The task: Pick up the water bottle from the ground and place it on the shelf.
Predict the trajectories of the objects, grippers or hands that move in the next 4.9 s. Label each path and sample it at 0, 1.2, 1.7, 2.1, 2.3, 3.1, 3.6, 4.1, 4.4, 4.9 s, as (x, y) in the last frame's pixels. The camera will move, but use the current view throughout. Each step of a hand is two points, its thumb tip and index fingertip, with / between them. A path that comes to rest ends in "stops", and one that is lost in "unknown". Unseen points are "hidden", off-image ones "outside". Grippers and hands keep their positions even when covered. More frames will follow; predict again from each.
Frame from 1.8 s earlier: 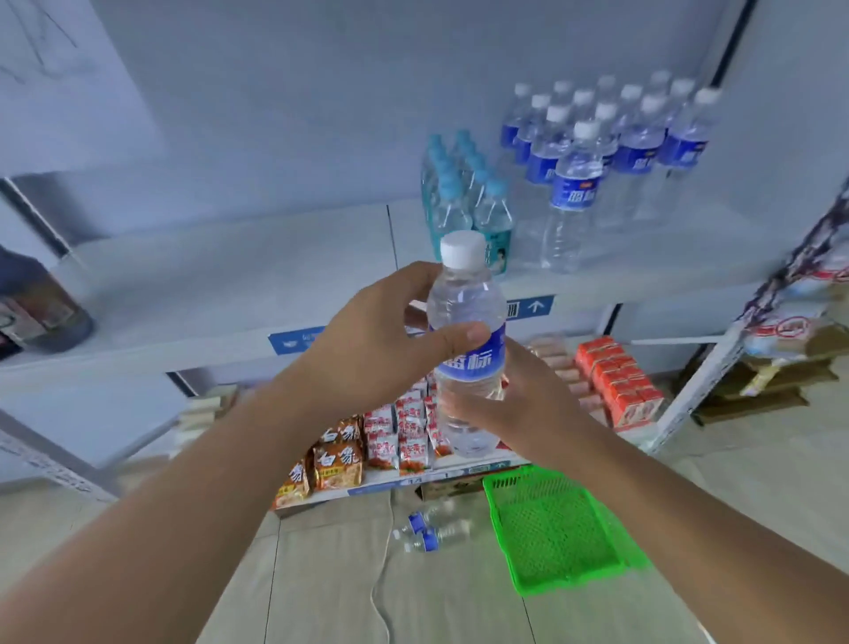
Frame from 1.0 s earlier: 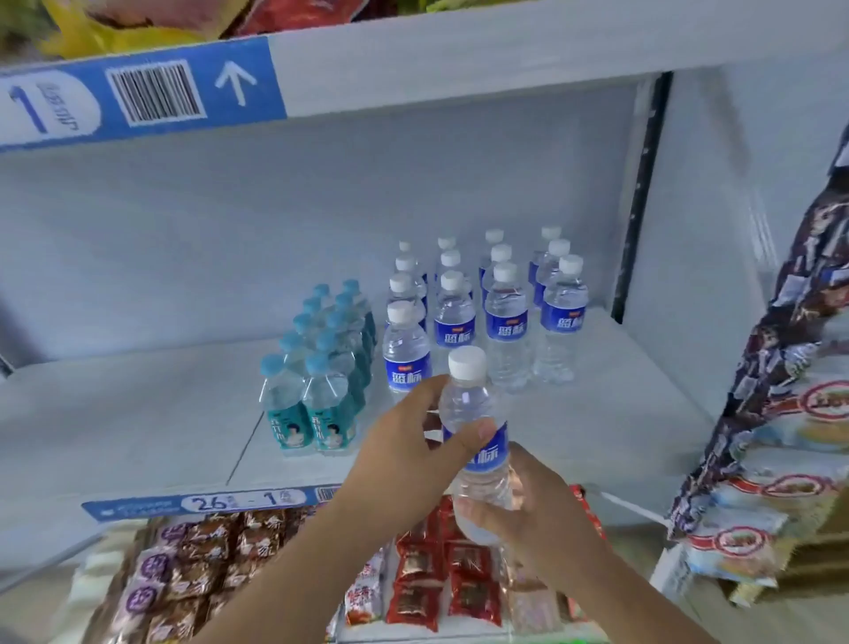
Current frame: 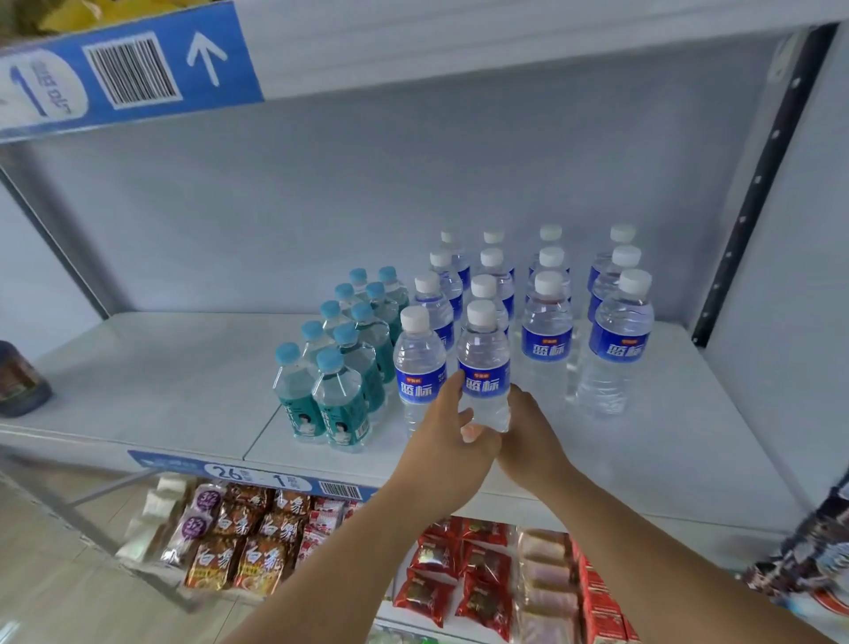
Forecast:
clear water bottle with blue label: outside outside outside outside outside outside outside outside outside (174, 633)
left hand: (488, 433)/(468, 363) (381, 537)/(391, 512) (222, 622)/(240, 608) outside outside outside outside outside outside/(293, 638) (159, 579)/(167, 567)
right hand: (469, 423)/(480, 390) (429, 515)/(446, 488) (325, 624)/(331, 608) outside/(329, 643) outside outside outside outside outside outside/(208, 636)

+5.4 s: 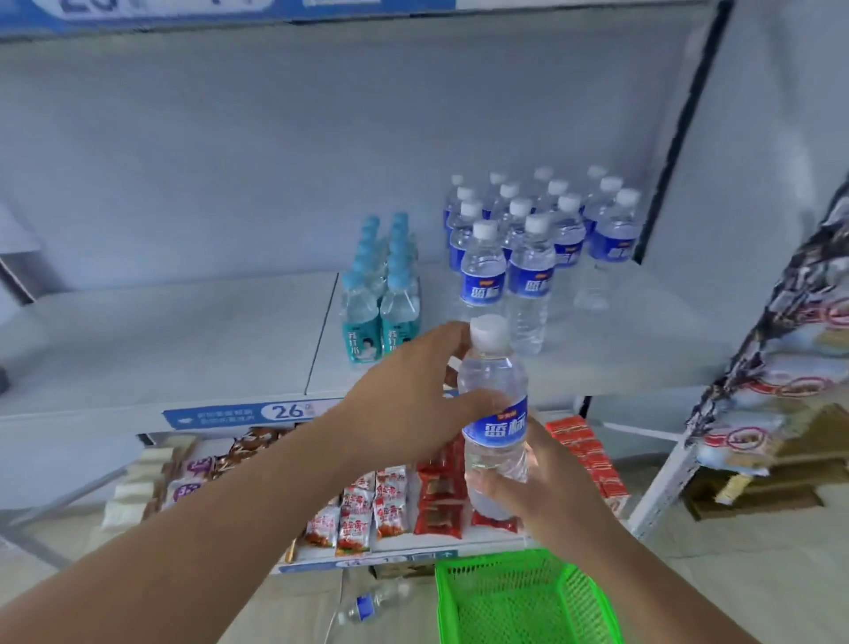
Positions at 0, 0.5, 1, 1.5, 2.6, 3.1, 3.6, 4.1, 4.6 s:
clear water bottle with blue label: (495, 420) (634, 292) (594, 277) (581, 279) stops
clear water bottle with blue label: (375, 603) (375, 603) (375, 603) (375, 603) (375, 603) (375, 603) (375, 603) (372, 599) (349, 633)
left hand: (511, 390)/(497, 346) (646, 268)/(620, 247) (605, 256)/(588, 238) (602, 256)/(584, 230) (255, 582)/(257, 589) (268, 627)/(272, 632) outside (318, 643)/outside (311, 622)/(298, 640)
right hand: (469, 474)/(479, 422) (597, 342)/(598, 312) (564, 317)/(570, 294) (570, 328)/(583, 301) (354, 536)/(353, 527) (358, 596)/(359, 581) (365, 622)/(367, 610) (381, 608)/(378, 590) (358, 643)/(361, 621)

